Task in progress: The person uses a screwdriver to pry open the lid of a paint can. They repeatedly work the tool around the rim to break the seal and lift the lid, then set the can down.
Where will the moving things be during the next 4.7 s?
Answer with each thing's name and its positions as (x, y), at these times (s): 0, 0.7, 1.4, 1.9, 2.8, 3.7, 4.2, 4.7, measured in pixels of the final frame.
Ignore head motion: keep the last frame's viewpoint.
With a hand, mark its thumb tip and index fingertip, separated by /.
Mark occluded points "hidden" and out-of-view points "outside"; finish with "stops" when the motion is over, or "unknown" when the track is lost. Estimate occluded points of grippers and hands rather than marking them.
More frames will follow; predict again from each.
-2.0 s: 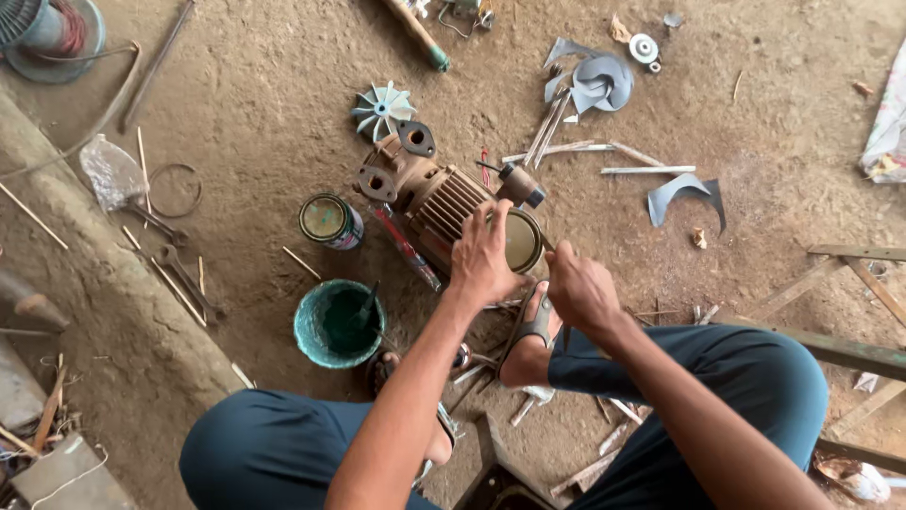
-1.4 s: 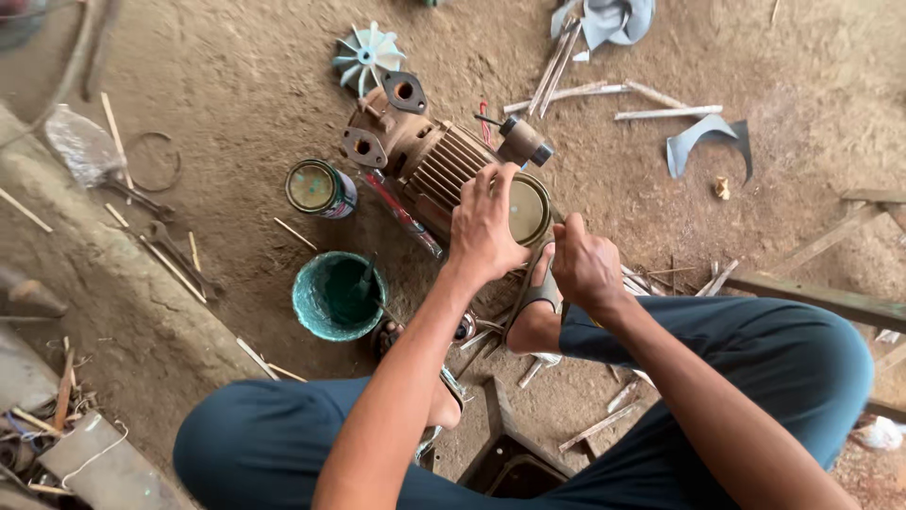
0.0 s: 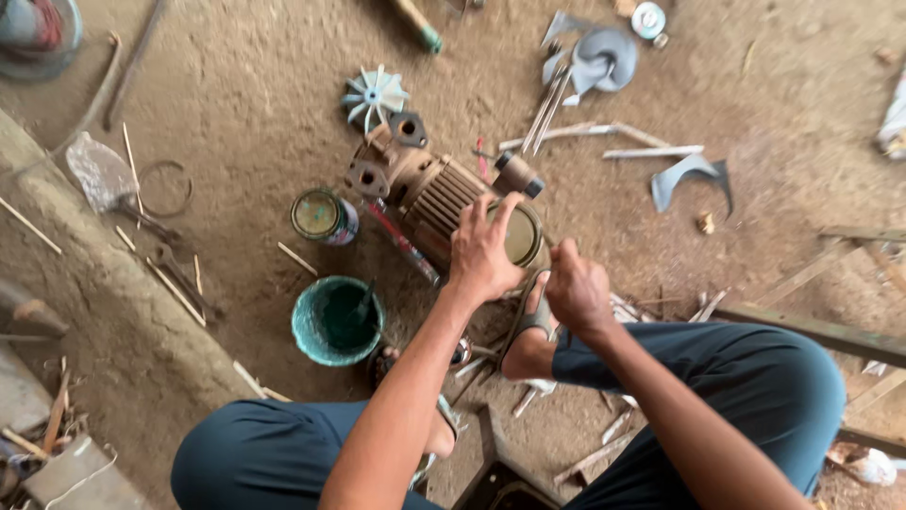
flat metal prying tool (screwdriver): (558, 256) (564, 240) (564, 225) (573, 234) (577, 252) (577, 248) (568, 249) (559, 255)
left hand: (531, 267)/(517, 195) (517, 263)/(501, 185) (529, 259)/(505, 180) (536, 263)/(514, 184) (537, 272)/(512, 191) stops
right hand: (549, 258)/(559, 262) (567, 237)/(573, 240) (568, 229)/(571, 227) (577, 240)/(579, 244) (572, 251)/(587, 263) (571, 246)/(585, 262) (563, 253)/(573, 256) (552, 260)/(561, 257)

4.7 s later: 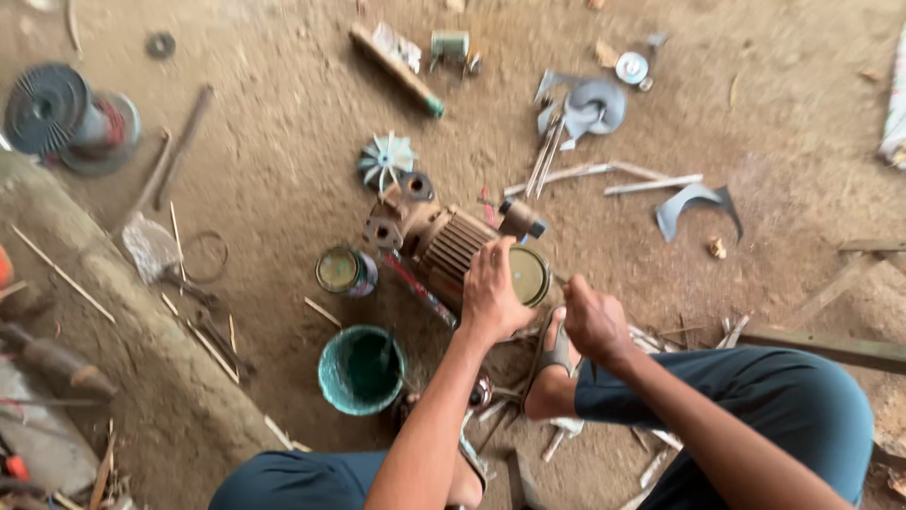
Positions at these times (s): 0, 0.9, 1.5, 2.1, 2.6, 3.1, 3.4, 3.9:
paint can with plain gold lid: (524, 276) (523, 282) (522, 272) (527, 272) (527, 269) (534, 273) (540, 256) (518, 265)
left hand: (544, 301)/(512, 234) (543, 312)/(509, 244) (520, 309)/(516, 237) (546, 308)/(513, 234) (528, 300)/(523, 227) (583, 318)/(604, 253) (600, 371)/(643, 345) (515, 302)/(525, 250)
right hand: (562, 296)/(571, 292) (563, 294)/(572, 297) (568, 285)/(578, 287) (564, 282)/(573, 284) (566, 276)/(571, 283) (534, 308)/(536, 296) (599, 299)/(600, 325) (556, 305)/(552, 307)

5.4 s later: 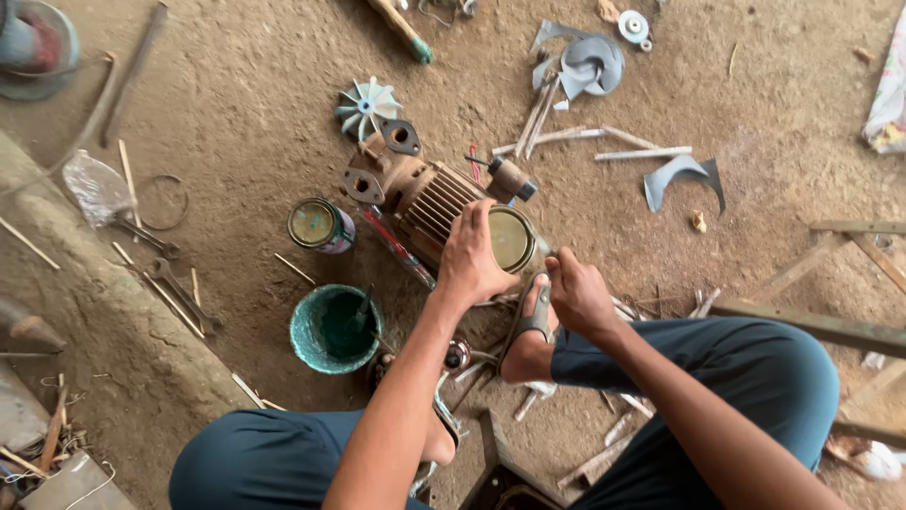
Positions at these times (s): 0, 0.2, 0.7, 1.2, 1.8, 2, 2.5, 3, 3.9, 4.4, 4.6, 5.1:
paint can with plain gold lid: (507, 241) (514, 241) (514, 239) (513, 243) (518, 240) (518, 242) (521, 241) (525, 238) (526, 244) (523, 239) stops
flat metal prying tool (screwdriver): (555, 262) (566, 258) (571, 267) (565, 270) (574, 259) (566, 252) (570, 262) (570, 257) (575, 266) (570, 267) (570, 266) (564, 262)
left hand: (527, 275)/(489, 198) (528, 273)/(497, 198) (527, 277)/(494, 199) (540, 273)/(494, 199) (534, 279)/(504, 199) (527, 282)/(503, 200) (530, 279)/(504, 199) (539, 276)/(507, 197) (546, 281)/(505, 201) (527, 274)/(511, 193) (510, 279)/(508, 200) (536, 269)/(511, 194)
right hand: (550, 260)/(560, 271) (562, 258)/(575, 271) (566, 266)/(582, 283) (560, 272)/(572, 280) (570, 265)/(584, 276) (558, 251)/(572, 265) (566, 260)/(581, 277) (564, 255)/(576, 271) (569, 268)/(583, 280) (562, 267)/(570, 275) (564, 270)/(578, 278) (556, 262)/(568, 274)

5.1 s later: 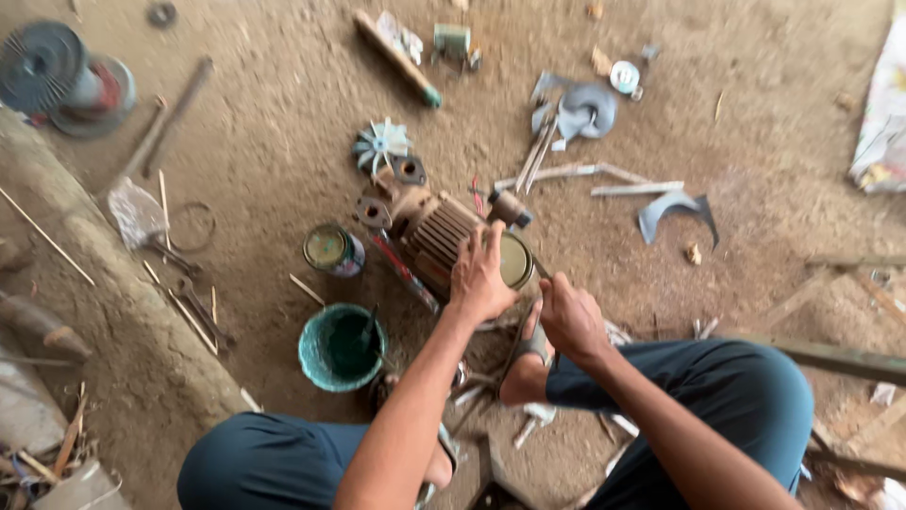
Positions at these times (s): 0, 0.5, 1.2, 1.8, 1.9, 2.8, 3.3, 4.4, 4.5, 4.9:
left hand: (524, 290)/(500, 221) (526, 302)/(498, 232) (511, 293)/(511, 228) (516, 306)/(510, 238) (508, 310)/(511, 238) (532, 300)/(499, 236) (511, 304)/(502, 229) (508, 299)/(498, 223) (509, 301)/(500, 231) (528, 301)/(500, 233)

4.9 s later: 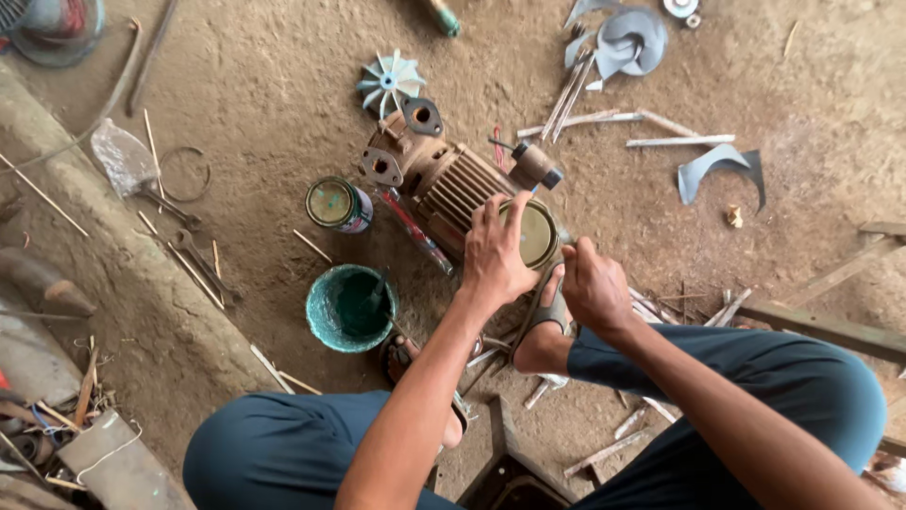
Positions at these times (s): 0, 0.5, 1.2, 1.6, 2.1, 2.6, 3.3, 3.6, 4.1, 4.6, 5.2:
left hand: (551, 268)/(525, 192) (524, 268)/(512, 185) (544, 272)/(518, 187) (538, 274)/(524, 191) (531, 266)/(507, 188) (552, 273)/(518, 191) (525, 264)/(527, 189) (529, 270)/(529, 196) (532, 261)/(530, 189) (527, 258)/(527, 192) (515, 269)/(515, 192)

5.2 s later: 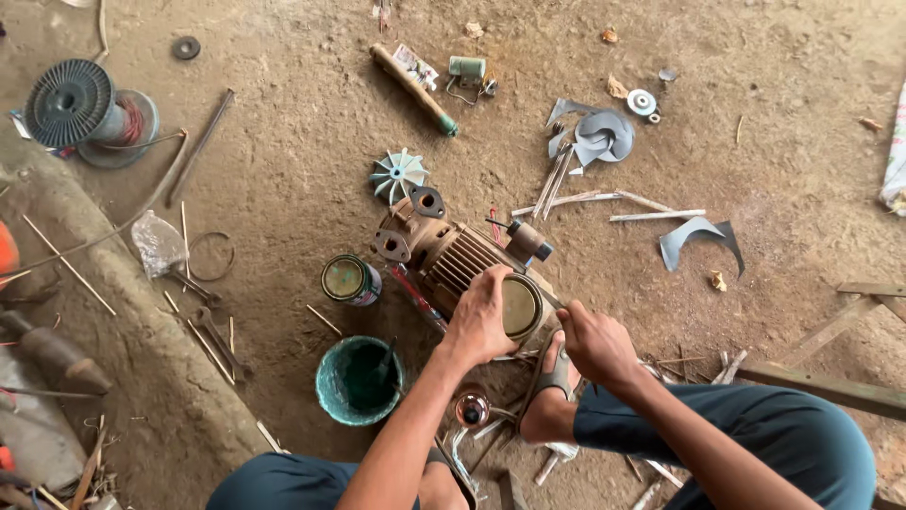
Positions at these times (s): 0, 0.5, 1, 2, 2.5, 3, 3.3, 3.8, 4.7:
paint can with plain gold lid: (517, 306) (517, 304) (516, 312) (521, 304) (517, 296) (522, 294) (522, 295) (521, 285) (510, 288)
flat metal prying tool (screwdriver): (562, 310) (558, 308) (556, 318) (558, 301) (558, 297) (559, 288) (563, 293) (562, 284) (595, 314)
left hand: (514, 336)/(510, 266) (521, 339)/(502, 263) (520, 346)/(502, 275) (530, 340)/(505, 269) (525, 329)/(502, 256) (538, 323)/(507, 257) (533, 330)/(510, 257) (534, 324)/(496, 249) (523, 323)/(502, 251)
right hand: (561, 311)/(572, 319) (555, 306)/(567, 317) (551, 319)/(562, 323) (554, 303)/(567, 312) (556, 297)/(570, 308) (557, 290)/(570, 298) (560, 294)/(571, 299) (558, 284)/(572, 294) (583, 312)/(594, 316)

